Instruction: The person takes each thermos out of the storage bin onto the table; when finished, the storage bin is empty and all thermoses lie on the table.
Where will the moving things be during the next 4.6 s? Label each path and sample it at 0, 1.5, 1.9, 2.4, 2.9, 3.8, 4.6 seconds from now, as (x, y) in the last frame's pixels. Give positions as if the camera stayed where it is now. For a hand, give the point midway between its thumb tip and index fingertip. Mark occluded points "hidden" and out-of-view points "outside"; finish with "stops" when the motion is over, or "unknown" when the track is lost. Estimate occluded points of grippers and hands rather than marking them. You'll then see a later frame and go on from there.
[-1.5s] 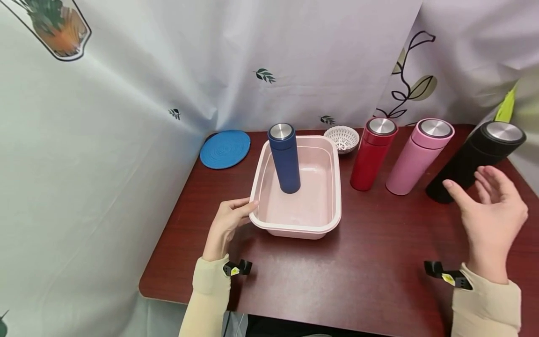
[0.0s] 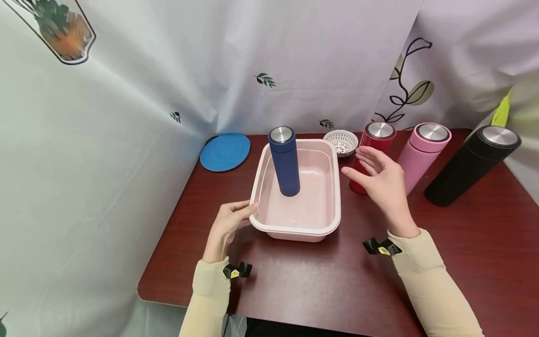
blue thermos: (286, 162) (286, 162) (286, 162) (286, 162) (285, 162) (288, 163) (304, 153)
right hand: (350, 158) (303, 160) (296, 157) (288, 158) (286, 160) (286, 158) (302, 153)

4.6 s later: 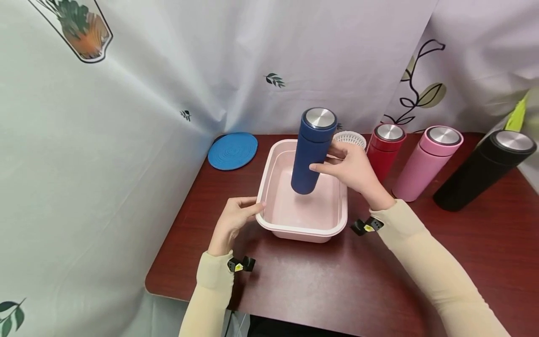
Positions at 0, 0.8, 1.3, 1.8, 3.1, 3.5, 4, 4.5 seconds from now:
blue thermos: (312, 154) (342, 155) (361, 159) (382, 169) (446, 187) (461, 189) (489, 192) (510, 196)
right hand: (310, 153) (341, 161) (359, 167) (381, 180) (446, 194) (462, 196) (497, 196) (515, 199)

